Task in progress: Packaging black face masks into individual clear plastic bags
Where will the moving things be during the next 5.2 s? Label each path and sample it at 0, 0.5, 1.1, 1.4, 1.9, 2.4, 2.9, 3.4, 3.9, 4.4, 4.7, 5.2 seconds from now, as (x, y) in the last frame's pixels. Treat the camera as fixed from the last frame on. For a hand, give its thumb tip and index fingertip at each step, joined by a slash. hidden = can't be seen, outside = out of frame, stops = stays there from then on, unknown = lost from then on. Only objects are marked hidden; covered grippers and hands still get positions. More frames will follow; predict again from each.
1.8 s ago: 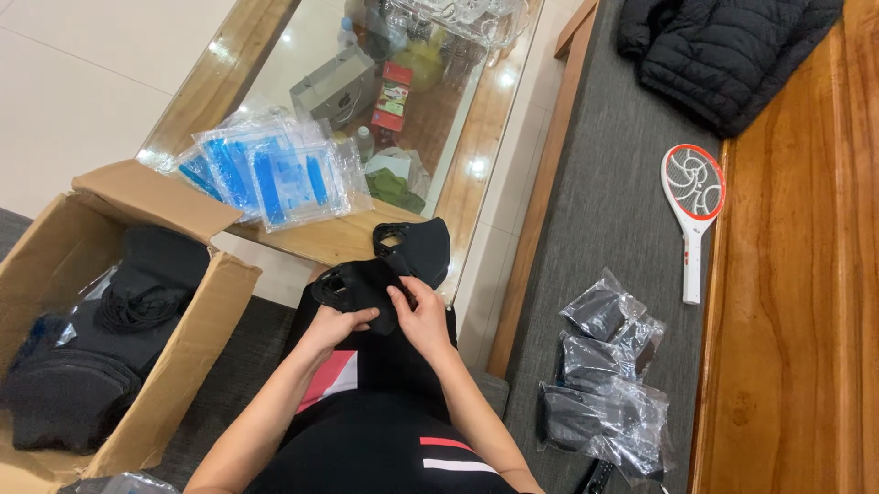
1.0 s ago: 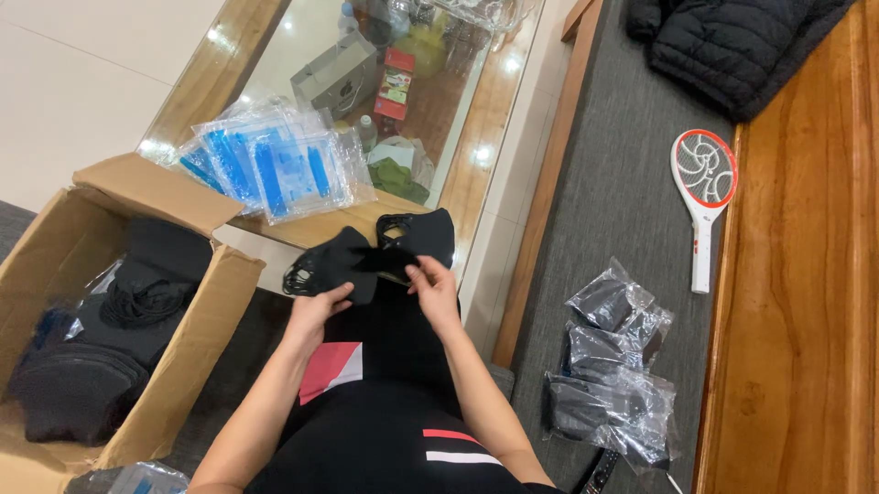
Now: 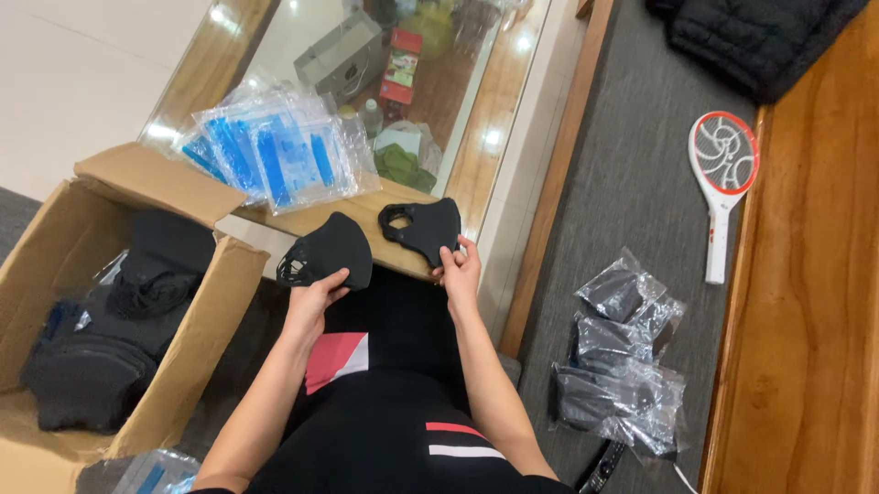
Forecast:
stack of black face masks: (328, 255) (335, 257) (349, 258) (373, 270) (379, 278) (361, 272) (353, 271) (321, 256) (334, 257) (355, 260) (372, 271) (377, 278)
black face mask: hidden hidden hidden hidden hidden (374, 262) (375, 254) (423, 223) stops
left hand: (351, 271)/(334, 262) (358, 271)/(343, 263) (369, 273)/(354, 261) (391, 283)/(370, 262) (392, 297)/(380, 278) (386, 287)/(374, 273) (385, 288)/(367, 270) (346, 271)/(330, 272) (359, 271)/(340, 270) (374, 274)/(361, 267) (392, 284)/(371, 269) (391, 297)/(381, 282)
right hand: (444, 250)/(456, 238) (434, 253)/(446, 236) (436, 250)/(446, 235) (405, 253)/(420, 231) (409, 265)/(413, 239) (396, 269)/(398, 260) (402, 267)/(399, 257) (441, 245)/(446, 240) (442, 248)/(464, 236) (442, 245)/(450, 232) (406, 259)/(419, 233) (407, 263)/(411, 240)

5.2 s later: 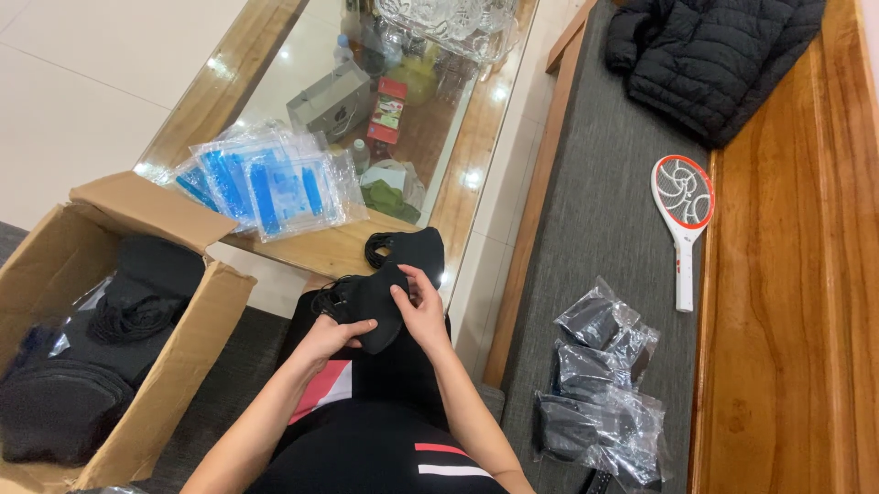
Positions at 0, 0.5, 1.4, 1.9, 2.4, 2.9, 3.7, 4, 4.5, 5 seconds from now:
stack of black face masks: (365, 305) (359, 309) (340, 294) (308, 280) (320, 282) (326, 282) (353, 288) (370, 302) (369, 307) (358, 307)
black face mask: hidden (370, 302) (362, 279) (411, 253) stops
left hand: (378, 323)/(368, 309) (380, 326)/(371, 314) (376, 312)/(364, 304) (333, 292)/(313, 287) (346, 294)/(323, 299) (351, 298)/(336, 299) (374, 308)/(354, 295) (385, 327)/(373, 306) (383, 325)/(374, 313) (377, 321)/(366, 312)
right hand: (395, 289)/(398, 268) (393, 287)/(391, 279) (381, 299)/(380, 290) (419, 277)/(419, 276) (427, 273)/(440, 268) (418, 277)/(423, 254) (422, 273)/(428, 253) (390, 290)/(404, 255) (387, 294)/(393, 264) (386, 294)/(386, 288)

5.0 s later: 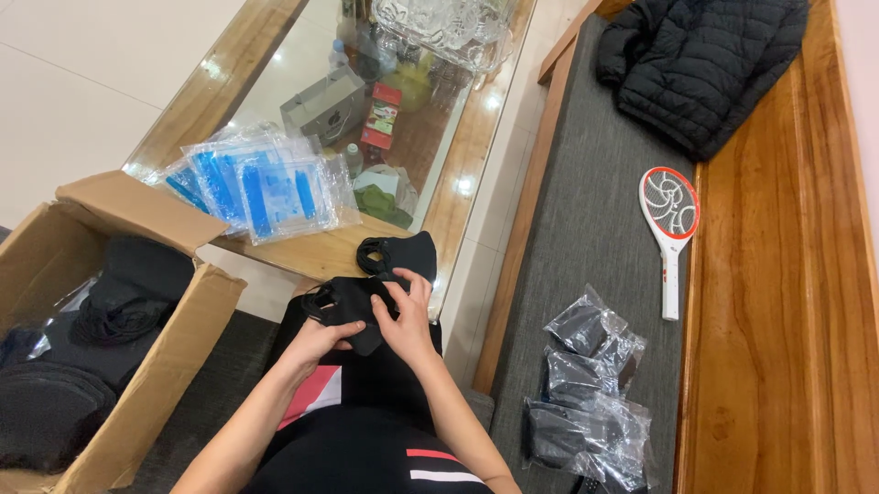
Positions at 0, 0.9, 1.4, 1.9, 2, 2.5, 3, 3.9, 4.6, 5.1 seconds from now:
stack of black face masks: (349, 310) (334, 301) (322, 296) (306, 286) (308, 288) (313, 287) (321, 289) (359, 310) (353, 317) (340, 309)
black face mask: (360, 301) (353, 285) (382, 272) (403, 259) stops
left hand: (368, 324)/(357, 315) (362, 310)/(349, 301) (343, 306)/(326, 298) (327, 296)/(312, 294) (329, 299)/(316, 297) (334, 299)/(320, 298) (342, 302)/(326, 298) (373, 328)/(364, 319) (374, 329)/(362, 325) (368, 312)/(355, 312)
right hand: (378, 297)/(378, 291) (371, 304)/(368, 298) (397, 280)/(401, 278) (417, 275)/(422, 267) (420, 274)/(431, 267) (420, 276)/(434, 267) (419, 275)/(437, 266) (381, 300)/(384, 273) (378, 297)/(374, 291) (372, 302)/(372, 295)

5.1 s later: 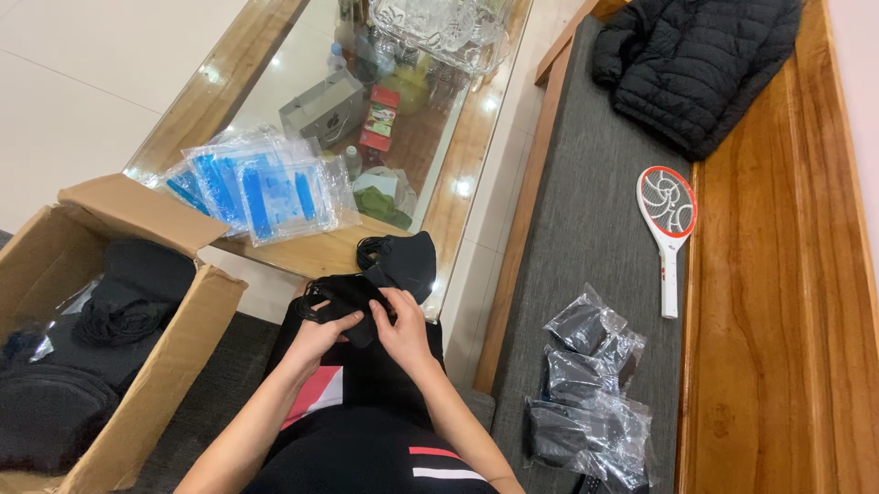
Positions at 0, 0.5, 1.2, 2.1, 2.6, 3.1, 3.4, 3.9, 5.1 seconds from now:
stack of black face masks: (341, 309) (332, 298) (305, 290) (319, 289) (335, 289) (340, 290) (360, 301) (361, 314) (329, 300)
black face mask: (353, 295) (352, 282) (404, 256) stops
black face mask: hidden hidden hidden hidden hidden hidden hidden (368, 305) (350, 286)
left hand: (369, 312)/(355, 312) (367, 311)/(351, 299) (331, 297)/(302, 302) (342, 306)/(325, 302) (355, 306)/(337, 299) (360, 304)/(345, 296) (377, 320)/(362, 305) (372, 336)/(366, 327) (353, 312)/(337, 298)
right hand: (373, 301)/(372, 295) (370, 304)/(370, 296) (420, 278)/(422, 275) (401, 280)/(410, 253) (399, 279)/(409, 252) (405, 276)/(413, 250) (388, 293)/(395, 265) (385, 292)/(386, 282) (382, 297)/(378, 289)

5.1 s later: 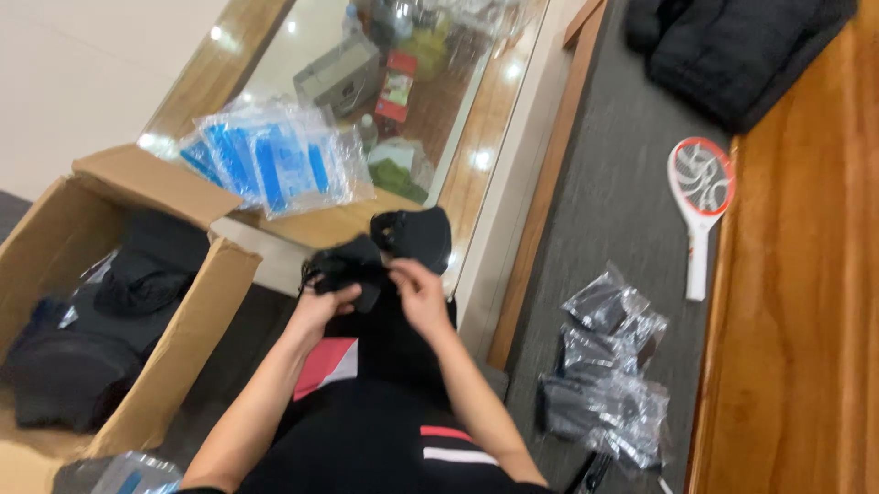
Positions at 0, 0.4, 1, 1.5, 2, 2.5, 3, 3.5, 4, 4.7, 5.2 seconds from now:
stack of black face masks: (341, 274) (317, 264) (328, 265) (332, 265) (341, 264) (371, 278) (372, 286) (372, 282) (361, 287) (352, 283) (317, 264)
black face mask: (360, 261) (415, 231) (414, 235) (412, 235) (412, 234) (414, 232) (414, 232) (414, 232) (414, 232) (414, 232) hidden
black face mask: hidden hidden hidden hidden hidden hidden (378, 280) (381, 275) (370, 276) (365, 258) (415, 232)
left hand: (365, 287)/(349, 272) (340, 276)/(324, 277) (351, 282)/(335, 278) (354, 283)/(339, 277) (360, 280)/(346, 271) (385, 298)/(375, 287) (382, 307)/(378, 294) (387, 306)/(383, 291) (386, 304)/(376, 290) (370, 286)/(342, 277) (342, 272)/(312, 270)
right hand: (393, 273)/(389, 265) (433, 247)/(438, 241) (434, 247)/(446, 239) (432, 249)/(443, 239) (436, 246)/(448, 237) (395, 273)/(401, 249) (402, 268)/(403, 252) (406, 264)/(408, 251) (389, 269)/(388, 261) (389, 276)/(387, 273) (430, 254)/(440, 242)

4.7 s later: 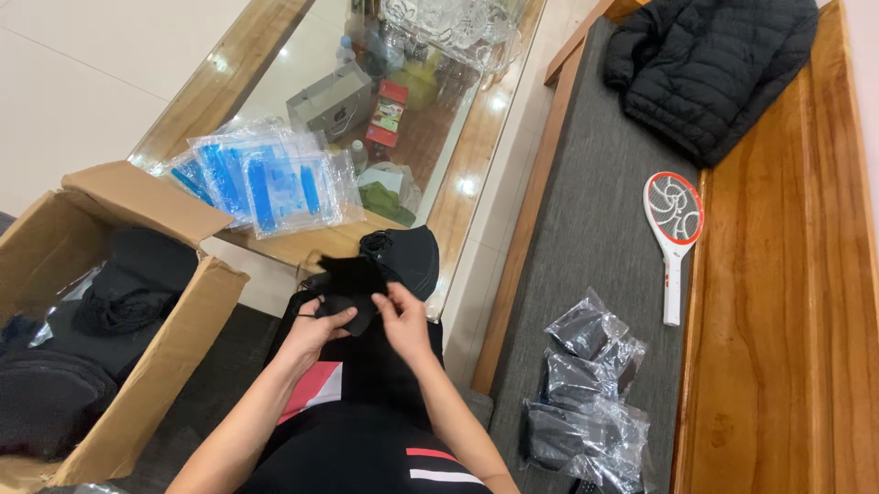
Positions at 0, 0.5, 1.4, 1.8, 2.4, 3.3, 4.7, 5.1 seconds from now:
stack of black face masks: (341, 302) (306, 282) (324, 283) (337, 287) (360, 301) (345, 309) (304, 276) (313, 279)
black face mask: (356, 277) (404, 253) (404, 258) (404, 257) (405, 253) (405, 253) hidden hidden
black face mask: hidden hidden hidden hidden (366, 295) (353, 290) (402, 254) (402, 257)
left hand: (358, 305)/(330, 296) (331, 291)/(301, 289) (346, 294)/(328, 290) (357, 298)/(344, 294) (374, 318)/(360, 313) (366, 310)/(348, 305) (323, 296)/(306, 293) (338, 299)/(319, 291)
right hand: (378, 296)/(377, 293) (419, 275)/(428, 264) (419, 278)/(429, 260) (422, 275)/(432, 259) (385, 292)/(390, 263) (372, 296)/(375, 290) (425, 273)/(430, 267) (426, 272)/(440, 261)

